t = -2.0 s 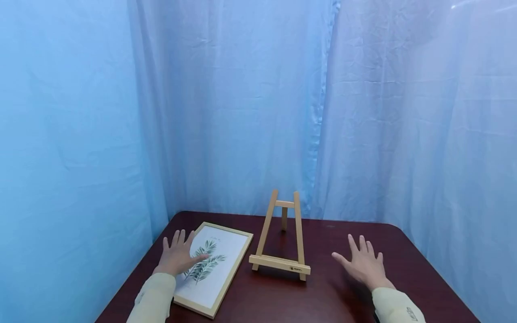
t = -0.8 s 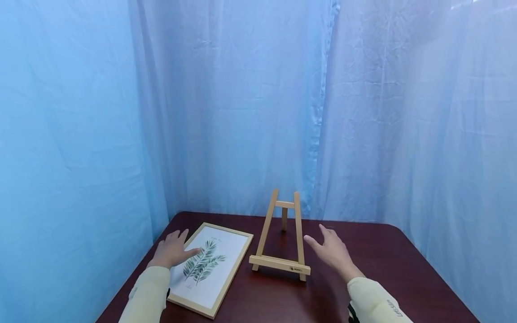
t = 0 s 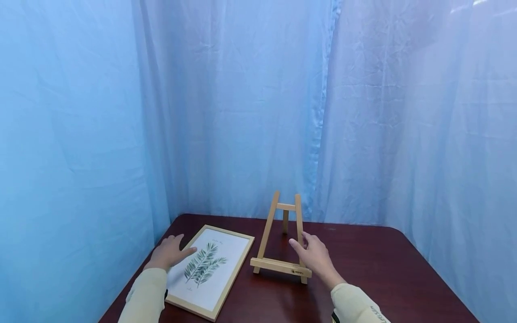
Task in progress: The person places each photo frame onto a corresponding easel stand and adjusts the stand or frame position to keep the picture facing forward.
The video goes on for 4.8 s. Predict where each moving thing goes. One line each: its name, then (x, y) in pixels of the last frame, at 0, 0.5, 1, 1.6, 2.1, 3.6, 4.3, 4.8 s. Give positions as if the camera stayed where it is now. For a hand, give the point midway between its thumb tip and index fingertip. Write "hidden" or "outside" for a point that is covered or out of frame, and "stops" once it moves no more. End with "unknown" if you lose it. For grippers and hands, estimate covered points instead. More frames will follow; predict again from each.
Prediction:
left hand: (194, 240) (191, 241) (188, 243) (185, 246) (182, 251) (174, 263) (174, 268) (174, 271)
right hand: (300, 235) (287, 239) (274, 247) (259, 260) (252, 271) (234, 284) (229, 292) (229, 294)

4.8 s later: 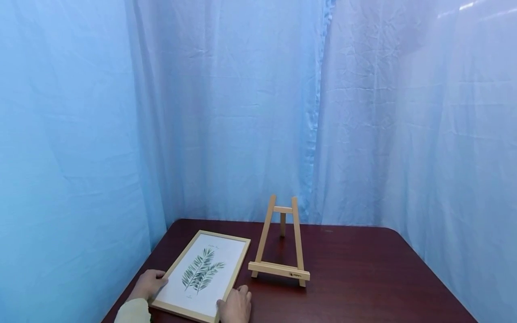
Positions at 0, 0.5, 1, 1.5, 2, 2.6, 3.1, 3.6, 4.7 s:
wooden photo frame with leaf print: (202, 272) (202, 272) (202, 269) (203, 264) (205, 253) (209, 239) (215, 230) (217, 224) (226, 215)
left hand: (171, 277) (172, 278) (172, 276) (172, 274) (175, 264) (180, 251) (185, 243) (188, 237) (195, 230)
right hand: (228, 299) (231, 298) (232, 288) (234, 278) (239, 267) (245, 257) (250, 251) (254, 245) (263, 239)

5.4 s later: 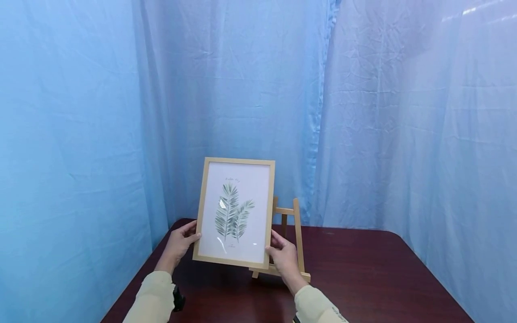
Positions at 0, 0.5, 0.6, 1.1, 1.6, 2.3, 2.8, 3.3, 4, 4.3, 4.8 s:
wooden photo frame with leaf print: (235, 212) (242, 211) (244, 211) (252, 210) (260, 211) (271, 211) (276, 212) (280, 214) (281, 218) stops
left hand: (204, 227) (211, 226) (213, 226) (220, 224) (228, 223) (238, 223) (243, 223) (248, 225) (251, 229) stops
right hand: (273, 237) (280, 238) (282, 238) (289, 237) (297, 238) (309, 238) (313, 238) (317, 240) stops

